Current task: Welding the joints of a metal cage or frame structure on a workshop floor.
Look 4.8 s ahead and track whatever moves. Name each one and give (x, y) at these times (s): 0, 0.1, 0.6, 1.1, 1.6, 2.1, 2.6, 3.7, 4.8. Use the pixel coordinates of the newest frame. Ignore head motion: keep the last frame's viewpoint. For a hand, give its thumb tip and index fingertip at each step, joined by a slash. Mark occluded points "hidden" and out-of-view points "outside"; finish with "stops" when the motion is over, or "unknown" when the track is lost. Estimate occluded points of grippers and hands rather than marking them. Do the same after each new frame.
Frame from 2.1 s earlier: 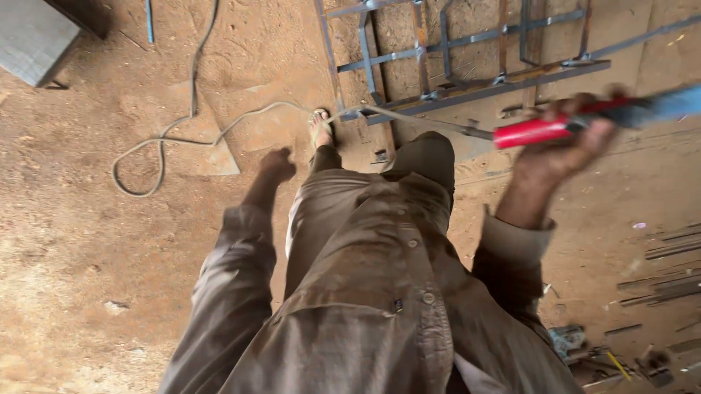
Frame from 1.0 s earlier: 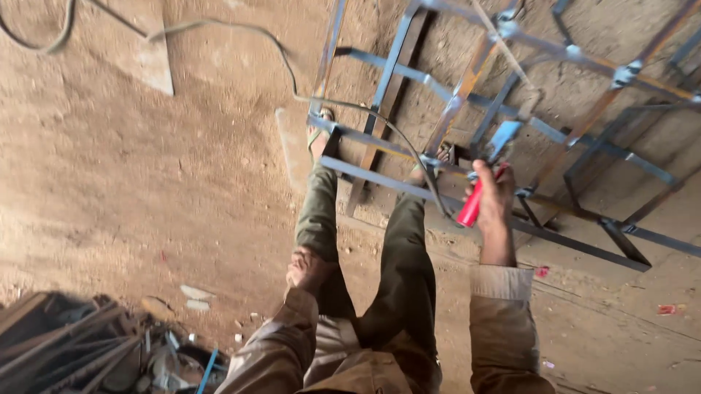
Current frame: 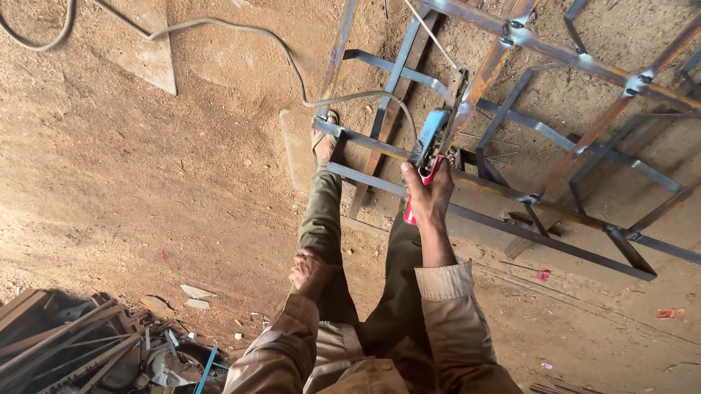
right hand: (404, 163)/(420, 162) (403, 161)/(420, 163) (406, 160)/(420, 161) (390, 169)/(418, 160) stops

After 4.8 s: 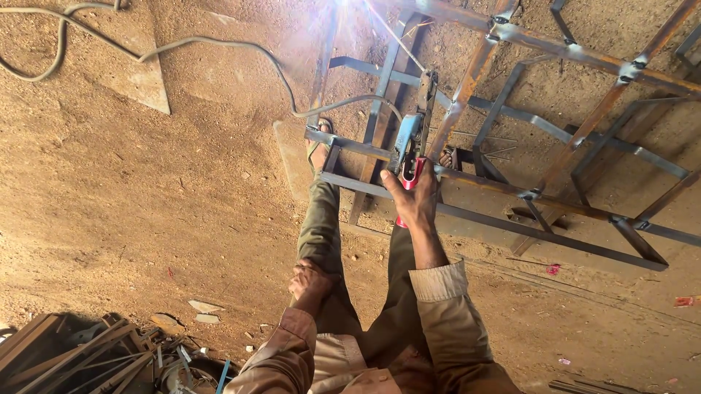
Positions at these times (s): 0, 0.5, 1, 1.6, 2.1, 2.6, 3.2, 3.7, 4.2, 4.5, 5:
red-handled welding electrode holder: (415, 152) (415, 152) (415, 151) (417, 151) (418, 151) (419, 150) (360, 267) (428, 246) (402, 232) stops
left hand: (339, 278)/(296, 260) (339, 278)/(296, 260) (339, 277)/(295, 259) (339, 278)/(295, 260) (340, 279)/(296, 261) (340, 279)/(295, 260) (349, 267)/(329, 244) (343, 280)/(310, 254) (335, 277)/(302, 250) stops
right hand: (384, 174)/(406, 165) (385, 173)/(408, 166) (387, 172)/(408, 167) (388, 172)/(411, 163) (388, 173)/(412, 161) (390, 172)/(414, 161) (361, 296)/(371, 264) (426, 281)/(441, 260) (400, 261)/(414, 244) (400, 256)/(414, 241) (401, 256)/(415, 239)

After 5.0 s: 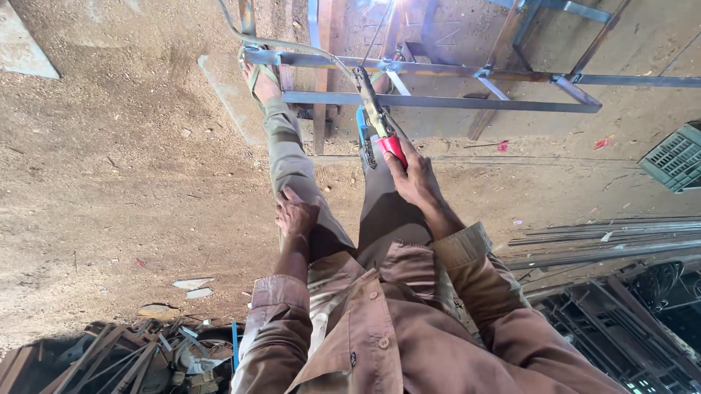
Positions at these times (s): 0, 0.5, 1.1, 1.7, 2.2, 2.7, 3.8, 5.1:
red-handled welding electrode holder: (381, 126) (382, 125) (460, 114) (398, 130) stops
right hand: (387, 154)/(395, 135) (388, 153)/(394, 137) (457, 139)/(445, 135) (406, 156)/(413, 137) stops

